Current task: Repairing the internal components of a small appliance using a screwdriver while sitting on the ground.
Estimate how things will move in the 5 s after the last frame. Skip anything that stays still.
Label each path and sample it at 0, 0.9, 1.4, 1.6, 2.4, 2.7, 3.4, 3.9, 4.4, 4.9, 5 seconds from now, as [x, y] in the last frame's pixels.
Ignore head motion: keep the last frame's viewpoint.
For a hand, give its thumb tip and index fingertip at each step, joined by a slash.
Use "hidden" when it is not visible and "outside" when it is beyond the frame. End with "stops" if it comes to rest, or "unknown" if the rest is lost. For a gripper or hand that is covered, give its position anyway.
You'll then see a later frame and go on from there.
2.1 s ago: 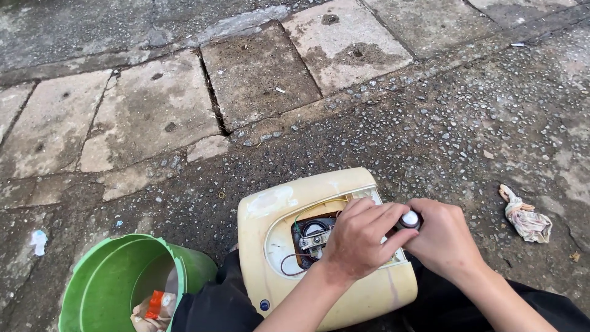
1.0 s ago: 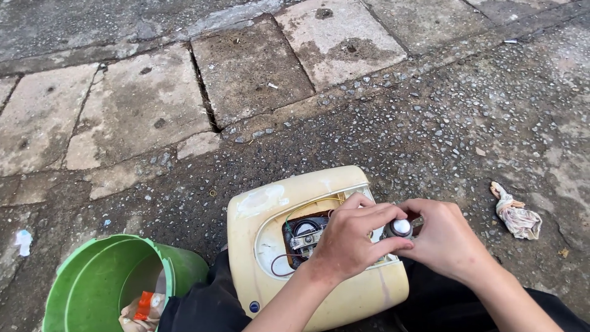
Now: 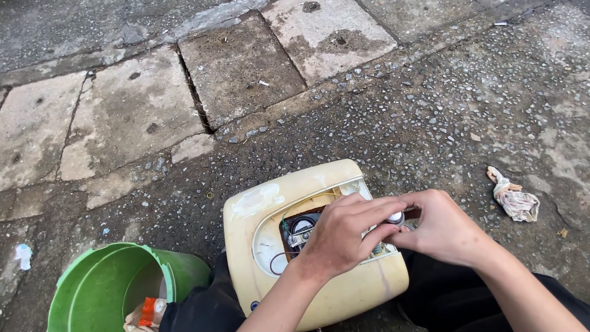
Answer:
left hand: [393, 230]/[403, 208] [394, 227]/[405, 202] [396, 227]/[411, 202] [406, 234]/[398, 207] [395, 226]/[397, 209] [402, 230]/[387, 209] [399, 234]/[396, 210] [400, 233]/[386, 208] [398, 231]/[386, 208] [395, 230]/[392, 206] [390, 232]/[399, 207]
right hand: [399, 237]/[388, 224] [401, 235]/[395, 219] [404, 237]/[394, 221] [391, 241]/[389, 223] [395, 234]/[381, 211] [389, 237]/[379, 203] [395, 243]/[365, 196] [384, 239]/[373, 201] [391, 241]/[377, 201] [395, 240]/[375, 193] [397, 239]/[370, 193]

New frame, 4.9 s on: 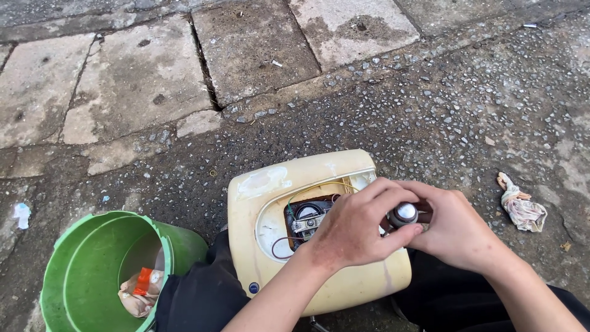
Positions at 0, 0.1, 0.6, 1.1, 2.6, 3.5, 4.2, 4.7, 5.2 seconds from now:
left hand: [415, 229]/[414, 204] [410, 231]/[421, 207] [415, 230]/[415, 206] [413, 224]/[414, 199] [402, 226]/[419, 196] [416, 226]/[410, 202] [404, 220]/[413, 190] [407, 218]/[398, 194] [410, 219]/[391, 194]
right hand: [410, 239]/[392, 190] [411, 239]/[387, 189] [409, 243]/[391, 199] [400, 233]/[391, 181] [407, 234]/[391, 181] [399, 236]/[392, 182] [411, 228]/[392, 179] [394, 231]/[380, 190] [397, 227]/[393, 192]

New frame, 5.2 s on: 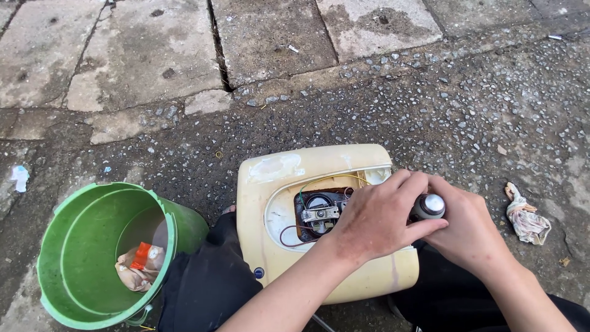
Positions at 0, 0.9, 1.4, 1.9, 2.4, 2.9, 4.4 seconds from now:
grey and blue screwdriver: [426, 208] [422, 206] [424, 208] [415, 211] [413, 212] [404, 198] [374, 171]
left hand: [442, 222]/[423, 194] [433, 223]/[418, 191] [433, 224]/[418, 192] [430, 220]/[404, 206] [430, 220]/[404, 208] [425, 207]/[396, 194] [338, 151]/[347, 168]
right hand: [418, 228]/[418, 193] [416, 230]/[413, 183] [420, 231]/[413, 188] [423, 246]/[417, 228] [403, 245]/[403, 230] [401, 235]/[409, 241] [428, 204]/[419, 195]

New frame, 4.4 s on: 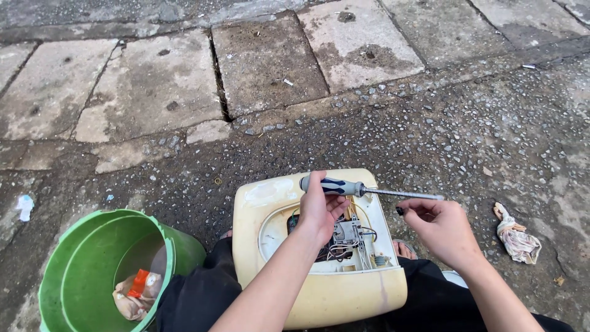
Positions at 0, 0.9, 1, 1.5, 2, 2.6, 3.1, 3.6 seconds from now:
grey and blue screwdriver: [360, 189] [356, 235] [356, 235] [356, 233] [355, 233] [353, 232] [356, 229] [357, 228]
small black part: [400, 211] [383, 214] [383, 214] [383, 215] [385, 211] [384, 204] stops
left hand: [325, 172]/[335, 187] [378, 206]/[383, 211] [378, 206]/[383, 210] [381, 207]/[383, 209] [381, 204]/[378, 208] [384, 208]/[376, 207] stops
right hand: [410, 218]/[402, 210] [394, 218]/[389, 204] [395, 218]/[388, 203] [395, 218]/[390, 207] [390, 216]/[388, 207] [396, 210]/[384, 211] [390, 209]/[386, 204] [397, 206]/[388, 208]

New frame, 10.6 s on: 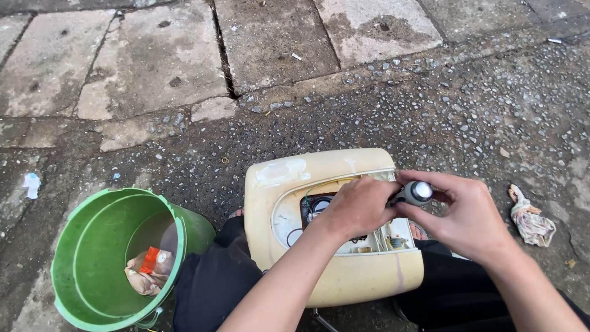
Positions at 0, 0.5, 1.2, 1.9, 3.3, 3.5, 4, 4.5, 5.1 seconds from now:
grey and blue screwdriver: [408, 196] [422, 197] [416, 199] [411, 194] [405, 184] [409, 184] [412, 186] [406, 183] [402, 173]
left hand: [401, 210]/[400, 200] [421, 215]/[401, 205] [414, 215]/[400, 207] [405, 207]/[391, 205] [397, 201]/[390, 190] [398, 203]/[393, 192] [411, 207]/[409, 186] [409, 204]/[402, 185] [409, 196]/[394, 175]
right hand: [404, 212]/[401, 176] [420, 199]/[437, 174] [412, 171]/[422, 203] [422, 154]/[416, 189] [410, 160]/[407, 163] [420, 172]/[430, 166] [413, 184]/[431, 158] [410, 182]/[427, 166] [413, 179]/[420, 157]

